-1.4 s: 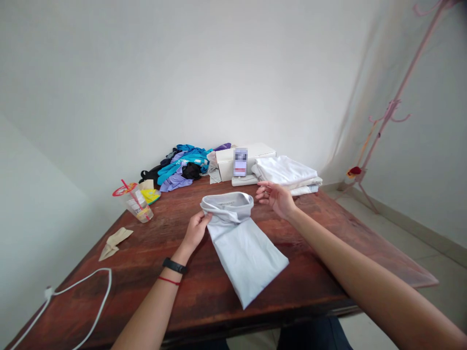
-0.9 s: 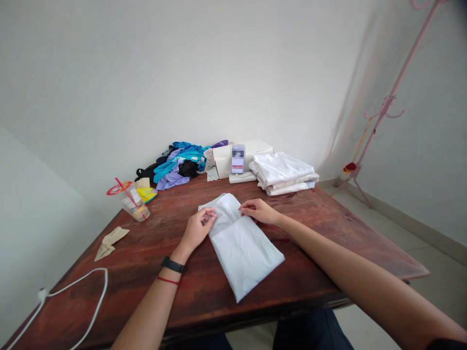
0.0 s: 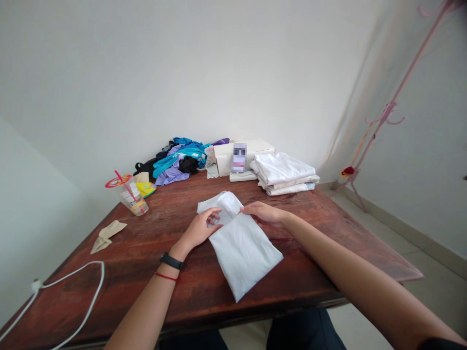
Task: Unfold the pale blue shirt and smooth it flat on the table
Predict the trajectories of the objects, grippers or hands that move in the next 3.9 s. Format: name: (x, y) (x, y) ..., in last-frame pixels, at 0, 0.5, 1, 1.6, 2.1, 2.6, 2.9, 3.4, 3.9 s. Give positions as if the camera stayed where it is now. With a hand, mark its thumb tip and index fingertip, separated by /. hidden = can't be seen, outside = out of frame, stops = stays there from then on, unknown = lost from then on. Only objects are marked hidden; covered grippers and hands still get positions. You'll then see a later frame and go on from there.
pale blue collared shirt: (239, 245) (253, 270) (252, 266) (239, 268) (235, 268) (228, 266) (230, 265) (227, 266) (229, 247)
left hand: (222, 225)/(222, 210) (223, 225)/(222, 211) (222, 224)/(222, 215) (225, 222)/(225, 215) (200, 206)/(204, 207) (167, 207)/(169, 206) (178, 203)/(166, 195) (224, 225)/(226, 228) (182, 209)/(183, 210)
right hand: (239, 208)/(245, 218) (244, 200)/(242, 218) (236, 217)/(240, 221) (229, 235)/(223, 233) (230, 242)/(221, 236) (245, 203)/(254, 212) (249, 206)/(250, 205) (232, 237)/(233, 231) (250, 196)/(258, 206)

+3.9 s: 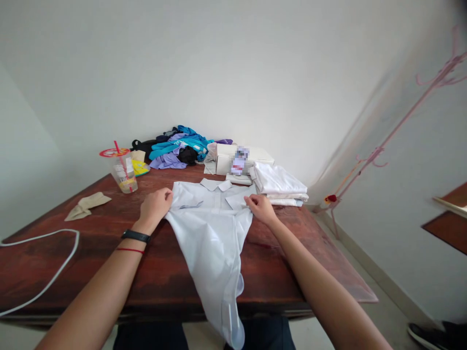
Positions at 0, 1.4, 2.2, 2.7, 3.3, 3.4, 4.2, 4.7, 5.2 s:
pale blue collared shirt: (213, 243) (207, 252) (207, 250) (212, 243) (205, 243) (205, 242) (217, 247) (222, 241) (215, 225)
left hand: (174, 196)/(174, 197) (208, 235)/(209, 210) (208, 215)/(210, 206) (229, 280)/(229, 267) (194, 246)/(188, 222) (195, 239)/(189, 219) (229, 216)/(228, 207) (225, 213)/(224, 196) (198, 192)/(205, 187)
right hand: (244, 199)/(249, 209) (228, 225)/(229, 209) (227, 223)/(228, 208) (228, 222)/(228, 207) (233, 213)/(234, 203) (234, 213)/(236, 203) (225, 218)/(223, 206) (240, 204)/(235, 195) unknown

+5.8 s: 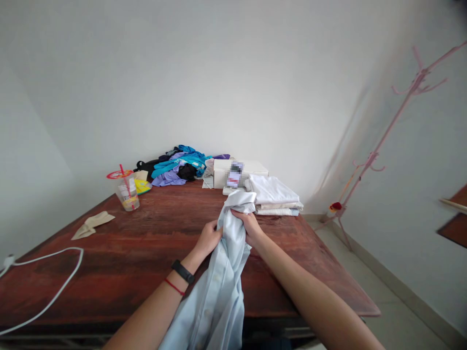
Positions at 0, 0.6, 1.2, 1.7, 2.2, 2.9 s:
pale blue collared shirt: (223, 267) (227, 282) (220, 277) (219, 279) (224, 275) (205, 266)
left hand: (228, 225)/(228, 225) (229, 221)/(228, 214) (207, 213)/(206, 210) (215, 211)/(220, 213) (220, 210)/(231, 217) (222, 210)/(221, 210)
right hand: (231, 211)/(233, 207) (222, 225)/(215, 225) (224, 217)/(229, 220) (221, 220)/(216, 219) (231, 214)/(226, 213) (231, 211)/(224, 215)

